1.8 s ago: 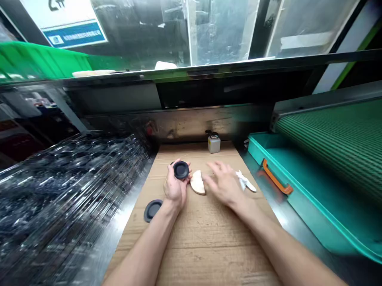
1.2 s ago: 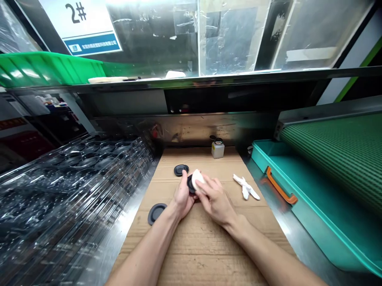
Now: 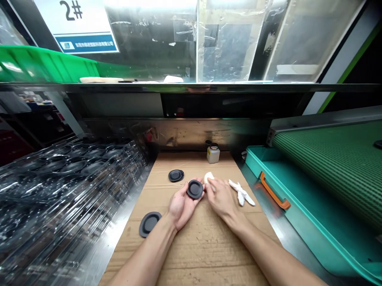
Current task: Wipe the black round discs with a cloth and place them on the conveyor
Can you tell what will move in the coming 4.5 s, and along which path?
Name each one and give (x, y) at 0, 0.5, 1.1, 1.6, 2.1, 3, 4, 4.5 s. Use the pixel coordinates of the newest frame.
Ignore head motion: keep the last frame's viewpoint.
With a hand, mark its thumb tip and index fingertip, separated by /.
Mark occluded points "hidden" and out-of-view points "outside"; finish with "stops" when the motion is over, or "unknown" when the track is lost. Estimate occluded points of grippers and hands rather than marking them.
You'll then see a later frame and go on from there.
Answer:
black round disc: (195, 189) (192, 187) (195, 190) (193, 194) (197, 190) (199, 190) (208, 194) (192, 188)
white half-round wiping pad: (209, 178) (220, 188) (203, 204) (195, 189) (203, 178) (209, 177) (218, 180) (213, 198)
left hand: (190, 182)/(196, 178) (186, 180)/(194, 177) (192, 182)/(200, 181) (194, 183)/(201, 180) (195, 183)/(200, 179) (193, 183)/(200, 179) (216, 205)/(199, 173) (191, 180)/(194, 175)
right hand: (208, 189)/(205, 182) (218, 194)/(220, 179) (201, 198)/(195, 196) (202, 186)/(202, 179) (201, 185)/(203, 180) (212, 181)/(213, 177) (218, 180)/(221, 177) (221, 179)/(224, 188)

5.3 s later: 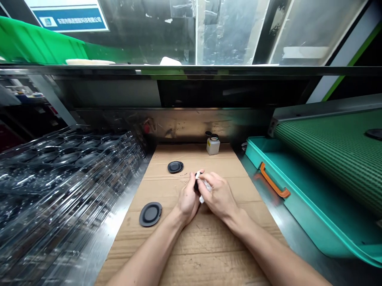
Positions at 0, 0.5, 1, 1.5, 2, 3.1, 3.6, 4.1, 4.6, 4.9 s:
black round disc: (196, 185) (197, 183) (198, 183) (200, 180) (201, 185) (201, 179) (201, 180) (202, 183) (198, 178) (189, 175)
twisted white cloth: (202, 184) (202, 189) (209, 186) (207, 186) (210, 182) (207, 190) (220, 174) (210, 174) (199, 186) (228, 170)
left hand: (193, 172)/(203, 169) (196, 174)/(208, 174) (195, 173)/(206, 170) (196, 173)/(205, 171) (200, 175)/(208, 174) (199, 175)/(205, 174) (196, 174)/(204, 173) (201, 175)/(208, 175) (193, 174)/(202, 172) (181, 172)/(191, 169)
right hand: (201, 182)/(197, 181) (202, 183)/(199, 184) (207, 180)/(207, 181) (203, 186)/(204, 188) (207, 179)/(206, 179) (204, 184)/(203, 188) (214, 173)/(211, 172) (208, 177)/(205, 176) (196, 192)/(195, 193) (224, 172)/(225, 177)

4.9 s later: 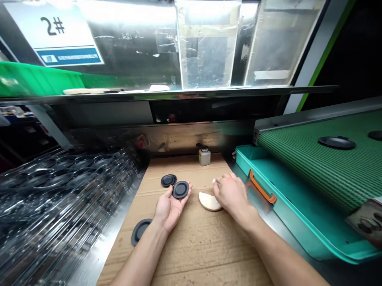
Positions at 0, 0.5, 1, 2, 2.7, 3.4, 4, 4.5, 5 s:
black round disc: (181, 189) (182, 191) (183, 190) (189, 192) (189, 191) (187, 192) (186, 192) (180, 191) (181, 188)
white half-round wiping pad: (209, 202) (193, 191) (194, 186) (193, 201) (192, 183) (207, 180) (200, 187) (198, 196) (199, 197)
twisted white cloth: (215, 182) (231, 201) (231, 201) (231, 201) (231, 201) (231, 201) (231, 201) (231, 201) (223, 196)
left hand: (173, 186)/(183, 183) (176, 186)/(186, 181) (179, 185)/(187, 181) (187, 188)/(195, 187) (185, 187)/(191, 181) (182, 188)/(190, 185) (179, 188)/(187, 185) (173, 185)/(183, 183) (185, 189)/(174, 175)
right hand: (213, 184)/(215, 188) (192, 199)/(190, 187) (193, 197)/(190, 186) (196, 191)/(194, 189) (191, 189)/(195, 188) (210, 178)/(209, 172) (202, 184)/(201, 179) (200, 190)/(200, 189) (206, 187)/(208, 188)

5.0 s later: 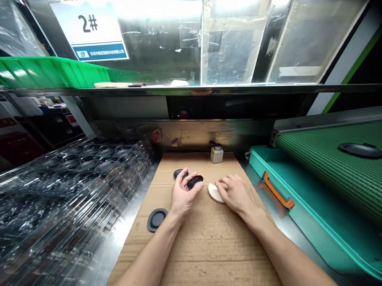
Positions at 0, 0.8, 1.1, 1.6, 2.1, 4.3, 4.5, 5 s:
black round disc: (195, 182) (195, 181) (203, 189) (175, 173) (183, 170) (177, 172) stops
black round disc: hidden hidden hidden hidden hidden (366, 140) (249, 169) (198, 187)
white half-round wiping pad: (215, 192) (216, 198) (216, 198) (216, 194) (220, 193) hidden (224, 192) (206, 190)
twisted white cloth: (243, 193) (232, 189) (215, 188) (229, 188) (239, 188) stops
left hand: (200, 183)/(189, 170) (207, 190)/(186, 167) (213, 198)/(197, 170) (176, 164)/(174, 167) (191, 174)/(181, 168) outside/(366, 139) (261, 161)/(249, 160) (197, 179)/(206, 177)
right hand: (219, 184)/(220, 185) (233, 190)/(232, 188) (217, 184)/(214, 182) (219, 189)/(218, 183) (213, 199)/(212, 190) (218, 196)/(216, 189) (216, 197)/(215, 187) (201, 197)/(201, 185)

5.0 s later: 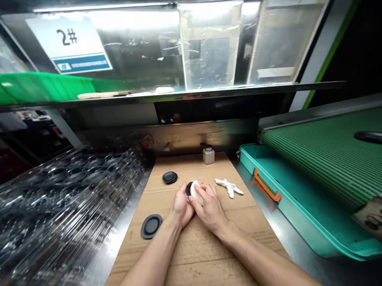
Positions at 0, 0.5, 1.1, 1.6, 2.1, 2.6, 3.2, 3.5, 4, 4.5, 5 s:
white half-round wiping pad: (196, 191) (198, 183) (192, 194) (205, 186) (200, 192) (205, 199) (196, 196) (198, 189) (197, 186) (218, 178) (201, 184)
left hand: (188, 182)/(198, 179) (193, 184)/(201, 180) (190, 184)/(197, 178) (185, 183)/(190, 178) (182, 181)/(189, 177) (193, 183)/(201, 182) stops
right hand: (193, 199)/(193, 187) (196, 192)/(195, 183) (193, 196)/(191, 186) (203, 190)/(202, 180) (201, 188)/(200, 182) (202, 196)/(198, 194) (200, 192)/(197, 185) (199, 191)/(197, 185) (198, 189)/(198, 184) (220, 175)/(220, 170) (202, 191)/(198, 183)

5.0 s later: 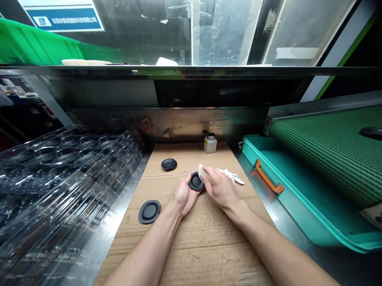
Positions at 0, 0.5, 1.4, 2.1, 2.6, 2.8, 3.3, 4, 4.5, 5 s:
black round disc: (196, 181) (197, 179) (192, 183) (194, 180) (193, 176) (203, 181) (206, 184) (195, 181) (207, 186) (207, 187)
white half-round wiping pad: (202, 172) (200, 192) (194, 182) (209, 177) (206, 181) (206, 181) (206, 180) (207, 178) hidden hidden
left hand: (192, 172)/(201, 171) (194, 173)/(201, 173) (193, 174)/(202, 170) (187, 173)/(194, 169) (192, 172)/(191, 163) (212, 190)/(197, 163) (214, 195)/(196, 164) (187, 174)/(199, 175) (220, 195)/(199, 163) (221, 193)/(206, 169)
right hand: (202, 180)/(199, 171) (201, 185)/(198, 185) (198, 179)/(200, 168) (211, 173)/(211, 169) (207, 176)/(209, 181) (209, 179)/(210, 181) (208, 182)/(209, 182) (207, 177)/(208, 180) (208, 184)/(209, 182) (208, 184)/(209, 182)

